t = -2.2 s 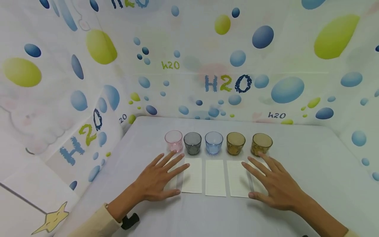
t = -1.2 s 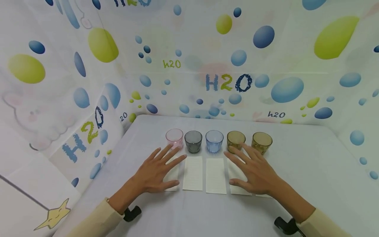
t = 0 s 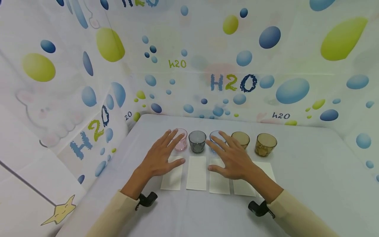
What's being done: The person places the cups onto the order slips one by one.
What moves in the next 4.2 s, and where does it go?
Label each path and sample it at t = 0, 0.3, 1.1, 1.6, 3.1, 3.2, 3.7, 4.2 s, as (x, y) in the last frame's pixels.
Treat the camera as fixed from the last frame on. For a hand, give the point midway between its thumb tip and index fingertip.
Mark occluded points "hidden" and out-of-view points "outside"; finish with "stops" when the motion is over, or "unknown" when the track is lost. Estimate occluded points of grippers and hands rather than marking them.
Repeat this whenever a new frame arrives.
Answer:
left hand: (179, 148) (178, 144) (175, 138) (171, 136) (161, 133) stops
right hand: (203, 155) (196, 153) (184, 143) unknown

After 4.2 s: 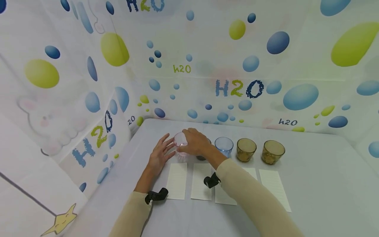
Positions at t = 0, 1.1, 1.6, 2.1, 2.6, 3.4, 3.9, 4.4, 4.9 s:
pink glass cup: (182, 144) (177, 141) (178, 148) (178, 155) (179, 163) (177, 169) (177, 170) (176, 169) (178, 173)
left hand: (163, 138) (163, 140) (163, 142) (163, 143) (163, 144) (163, 145) (163, 145) (164, 145) (169, 147)
right hand: (176, 139) (170, 138) (171, 145) (170, 152) (171, 159) (168, 166) (168, 166) (169, 165) (176, 163)

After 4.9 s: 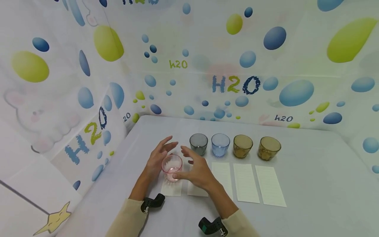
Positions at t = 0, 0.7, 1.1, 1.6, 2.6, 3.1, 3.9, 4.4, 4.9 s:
left hand: (165, 144) (176, 156) (180, 164) stops
right hand: (172, 160) (188, 142) (193, 138) (194, 136) (191, 136) (190, 137) (194, 140) stops

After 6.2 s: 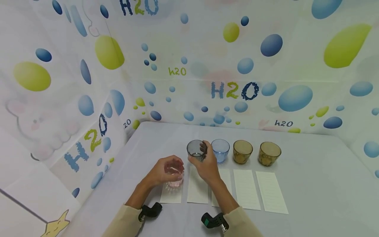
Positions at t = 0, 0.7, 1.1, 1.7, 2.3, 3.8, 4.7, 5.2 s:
gray glass cup: (197, 151) (200, 155) (200, 159) (199, 167) (198, 171) stops
right hand: (191, 148) (194, 152) (194, 156) (194, 165) (193, 169) stops

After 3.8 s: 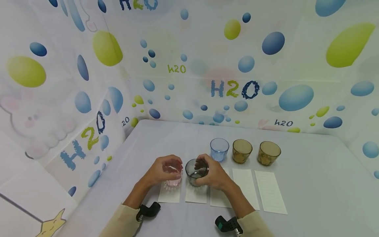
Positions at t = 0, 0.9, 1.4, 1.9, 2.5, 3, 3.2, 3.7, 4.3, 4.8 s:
right hand: (190, 171) (189, 172) (192, 171) (196, 164) (201, 155) (205, 149) (207, 146) (207, 143) (206, 140) (207, 137)

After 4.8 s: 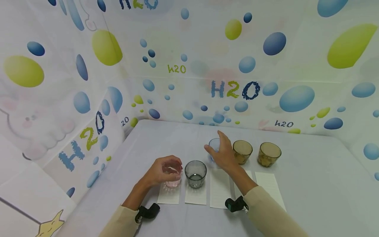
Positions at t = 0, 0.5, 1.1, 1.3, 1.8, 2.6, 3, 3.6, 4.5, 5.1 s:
blue glass cup: (217, 149) (217, 149) (217, 150) (217, 149) (217, 149) (216, 150) (215, 151) (216, 152) (218, 156) (218, 162)
right hand: (207, 137) (209, 138) (208, 142) (208, 142) (208, 143) (207, 143) (206, 144) (206, 145) (208, 150) (208, 156)

